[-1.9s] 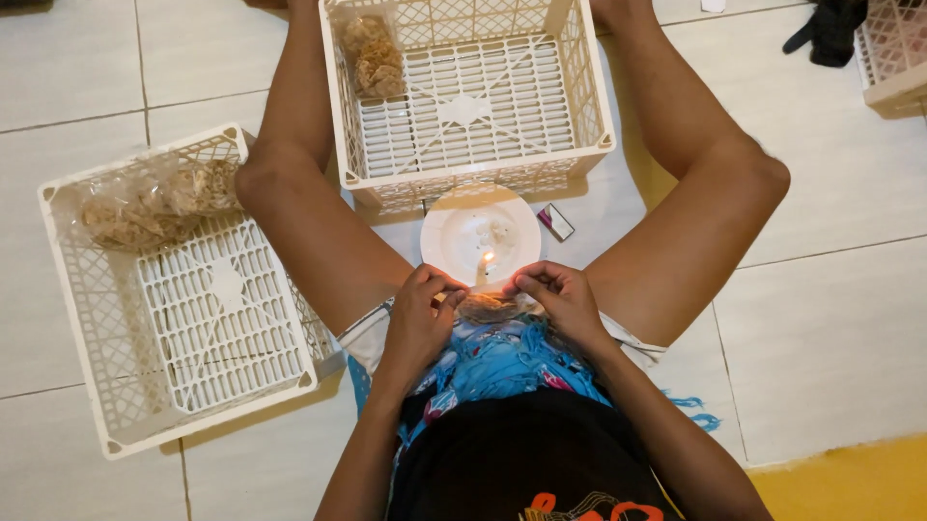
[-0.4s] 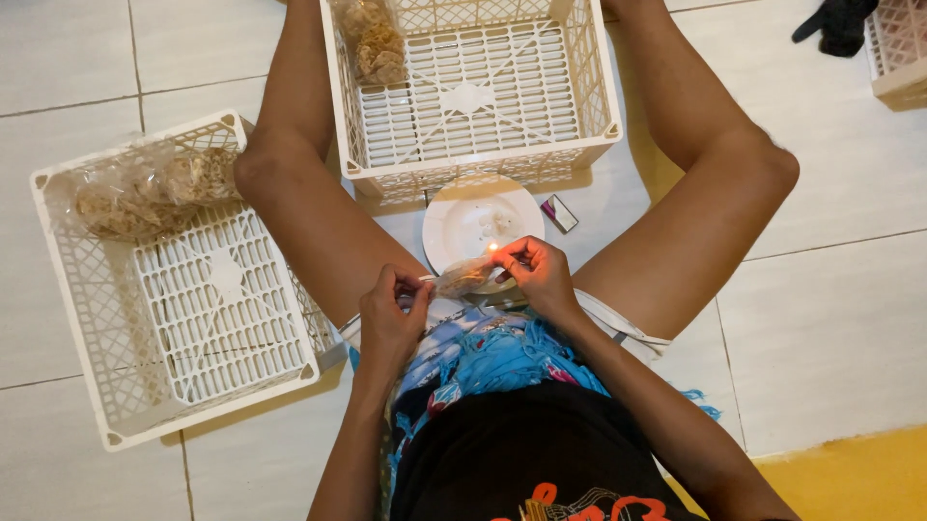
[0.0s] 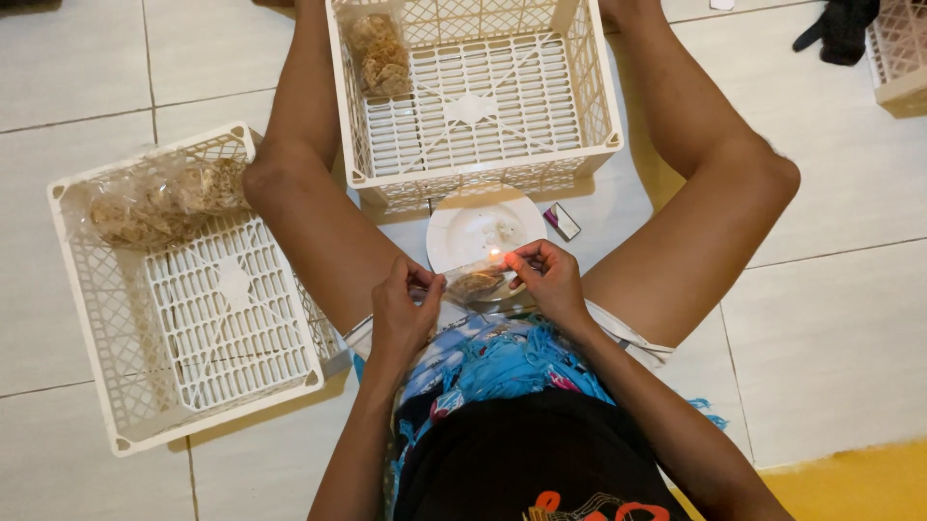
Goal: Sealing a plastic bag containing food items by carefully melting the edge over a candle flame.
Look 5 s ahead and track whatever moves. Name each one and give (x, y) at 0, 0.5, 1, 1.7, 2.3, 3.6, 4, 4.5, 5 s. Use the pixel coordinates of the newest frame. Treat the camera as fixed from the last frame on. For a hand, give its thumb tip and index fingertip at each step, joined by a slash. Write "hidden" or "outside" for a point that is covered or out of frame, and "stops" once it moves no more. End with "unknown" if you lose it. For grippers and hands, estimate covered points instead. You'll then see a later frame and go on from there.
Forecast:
small clear plastic bag of brown snacks: (479, 284) (492, 282) (507, 281) (520, 312) (521, 314) stops
left hand: (441, 276)/(426, 283) (452, 264)/(435, 271) (470, 262)/(454, 268) (514, 312)/(511, 306) (514, 315)/(511, 310) (502, 311)/(509, 312) (510, 313)/(513, 315) stops
right hand: (506, 259)/(512, 259) (520, 252)/(524, 253) (544, 258)/(549, 260) (526, 310)/(525, 305) (524, 317)/(525, 304) (528, 314)/(529, 298) (527, 319)/(525, 315) (527, 318)/(527, 304) (531, 318)/(528, 308)

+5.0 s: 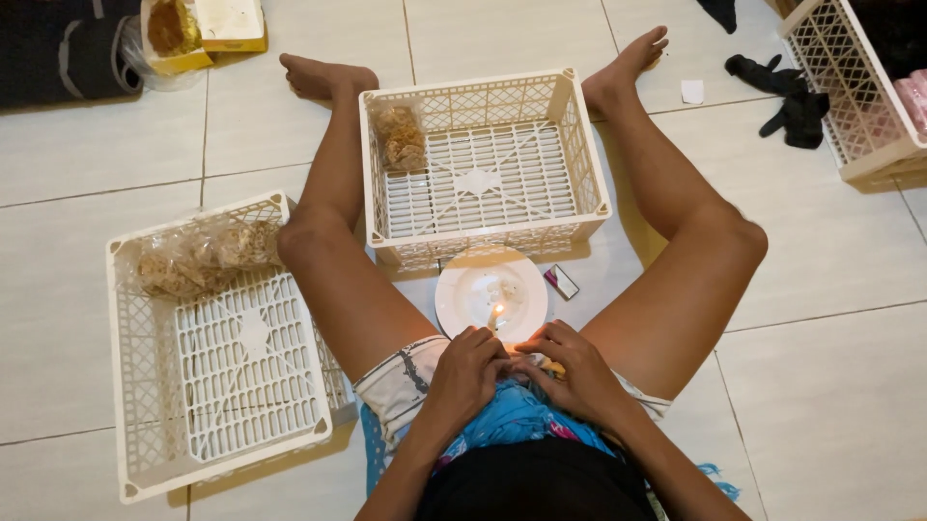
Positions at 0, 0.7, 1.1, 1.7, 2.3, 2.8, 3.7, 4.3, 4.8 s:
small clear plastic bag of brown snacks: (519, 363) (525, 368) (521, 367) (520, 367) (509, 361) (509, 356) (497, 347) (498, 342) (509, 344)
left hand: (505, 357)/(504, 367) (512, 366)/(508, 373) (510, 359)/(504, 366) (505, 360)/(501, 366) (488, 350)/(490, 347) (494, 341)/(493, 342) (468, 326)/(468, 328) (471, 317)/(472, 324) (485, 321)/(485, 326)
right hand: (521, 367)/(518, 358) (535, 363)/(530, 356) (525, 359)/(522, 358) (524, 360)/(523, 363) (522, 364)/(524, 360) (530, 344)/(530, 349) (512, 324)/(513, 334) (517, 321)/(514, 328) (533, 324)/(530, 331)

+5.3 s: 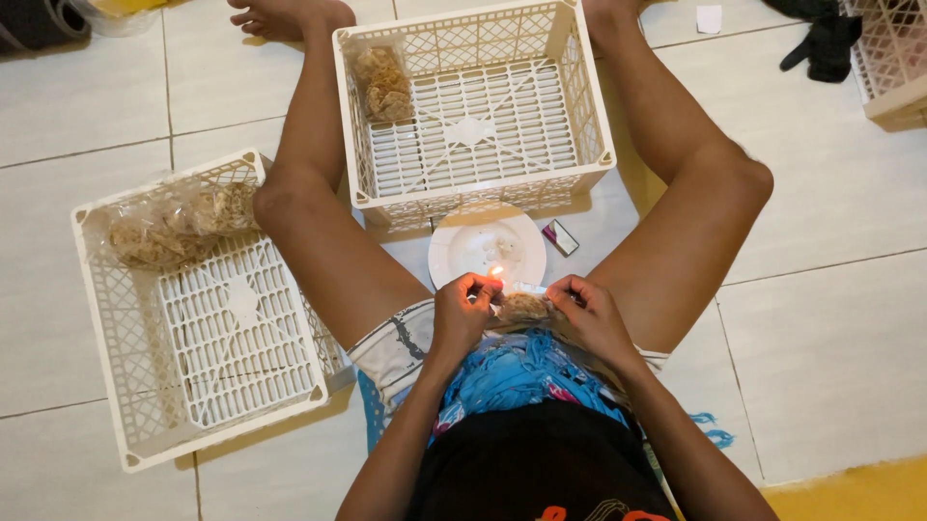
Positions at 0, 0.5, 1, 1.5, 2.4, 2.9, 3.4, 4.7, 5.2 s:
small clear plastic bag of brown snacks: (521, 310) (504, 321) (510, 324) (514, 326) (503, 331) (492, 320) (489, 315) (506, 317) (501, 317)
left hand: (498, 284)/(498, 292) (488, 303)/(473, 283) (502, 312)/(491, 313) (507, 315)/(498, 320) (495, 324)/(495, 322) (474, 316)/(470, 318) (469, 307)/(467, 307) (498, 303)/(489, 303) (495, 304)/(483, 300)
right hand: (552, 295)/(547, 301) (524, 301)/(520, 307) (525, 304)/(520, 307) (523, 311)/(520, 309) (516, 318)/(517, 317) (502, 301)/(501, 305) (493, 289)/(495, 296) (517, 293)/(516, 297) (512, 294)/(511, 302)

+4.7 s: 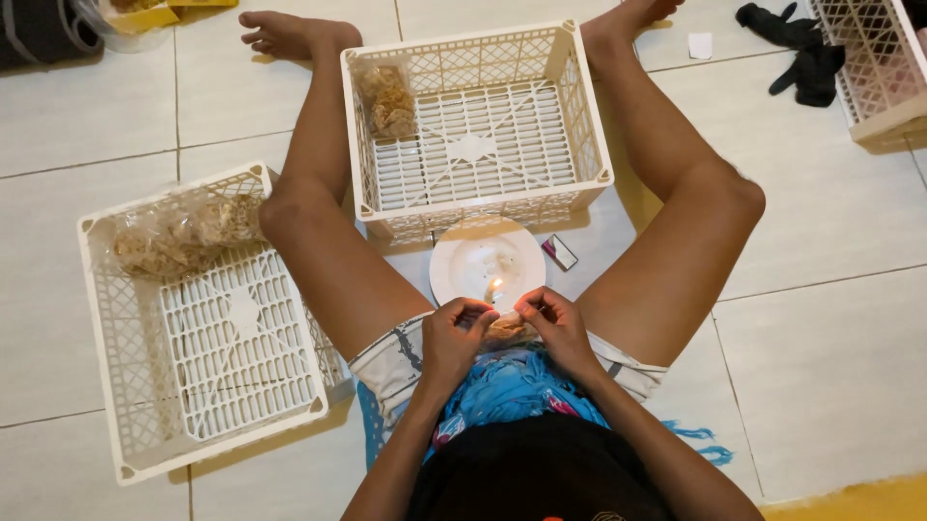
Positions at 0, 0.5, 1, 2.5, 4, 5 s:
small clear plastic bag of brown snacks: (507, 329) (503, 329) (485, 319) (488, 312) (508, 346) (514, 345)
left hand: (500, 315)/(491, 315) (498, 315)/(486, 312) (461, 310)/(454, 311) (462, 293)/(454, 304) (498, 344)/(500, 344) (508, 345)/(502, 339)
right hand: (518, 306)/(517, 310) (514, 306)/(513, 314) (509, 303)/(508, 300) (523, 293)/(519, 292) (514, 347)/(519, 341) (523, 341)/(522, 341)

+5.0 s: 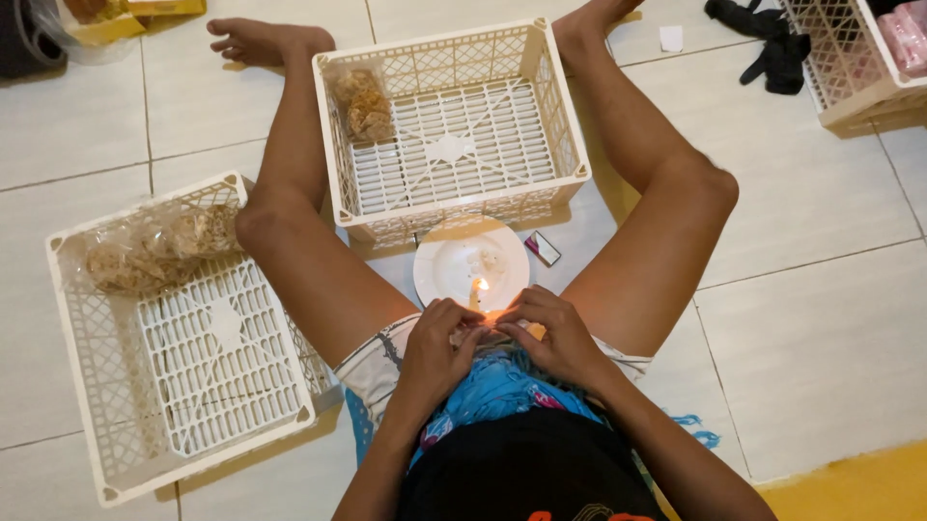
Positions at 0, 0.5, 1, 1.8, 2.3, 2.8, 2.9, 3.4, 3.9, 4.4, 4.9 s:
small clear plastic bag of brown snacks: (492, 331) (476, 326) (465, 315) (459, 307) (469, 305) (481, 307) (486, 307) (500, 319) (502, 328) (502, 328) (496, 339)
left hand: (487, 331)/(480, 326) (457, 314)/(457, 316) (439, 306)/(443, 305) (424, 298)/(427, 298) (439, 292)/(438, 294) (455, 288)/(452, 290) (460, 287)/(459, 291) (476, 303)/(474, 304) (481, 325)/(482, 321) (480, 325)/(484, 320) (481, 332)/(479, 337)
right hand: (501, 327)/(500, 327) (498, 308)/(493, 318) (501, 305)/(502, 300) (489, 287)/(491, 294) (504, 284)/(504, 289) (521, 286)/(521, 290) (526, 288)/(525, 292) (543, 306)/(542, 309) (500, 318)/(497, 297) (497, 321)/(494, 290) (492, 340)/(491, 327)

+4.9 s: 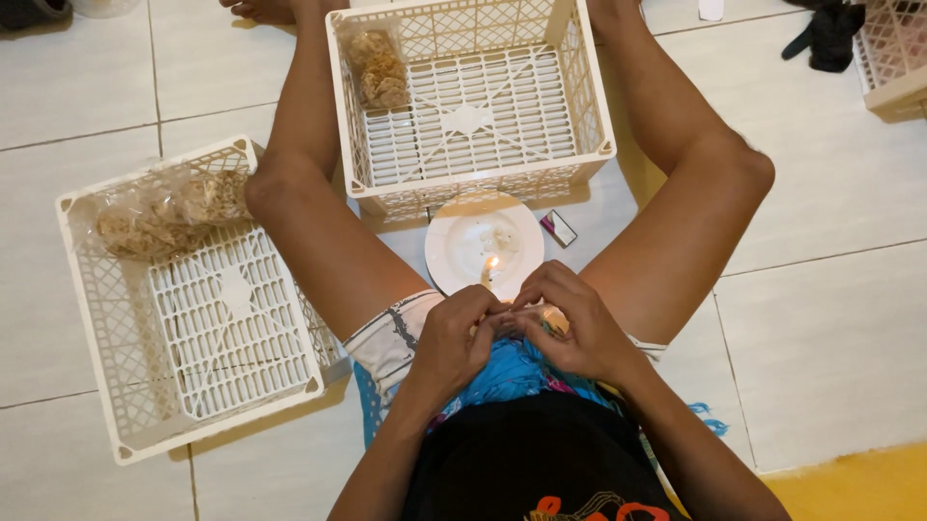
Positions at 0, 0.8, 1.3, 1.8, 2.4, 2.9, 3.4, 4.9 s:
small clear plastic bag of brown snacks: (517, 318) (527, 319) (518, 320) (519, 321) (510, 320) (497, 314) (491, 307) (496, 292)
left hand: (502, 310)/(500, 315) (520, 312)/(524, 309) (507, 309)/(510, 314) (509, 304)/(511, 309) (496, 302)/(487, 309) (469, 295)/(473, 299) (457, 302)/(459, 305) (457, 279)/(456, 285)
right hand: (513, 319)/(513, 305) (529, 312)/(524, 313) (520, 314)/(522, 307) (530, 304)/(530, 311) (537, 294)/(534, 300) (540, 282)/(533, 289) (521, 273)/(519, 279) (521, 256)/(521, 262)

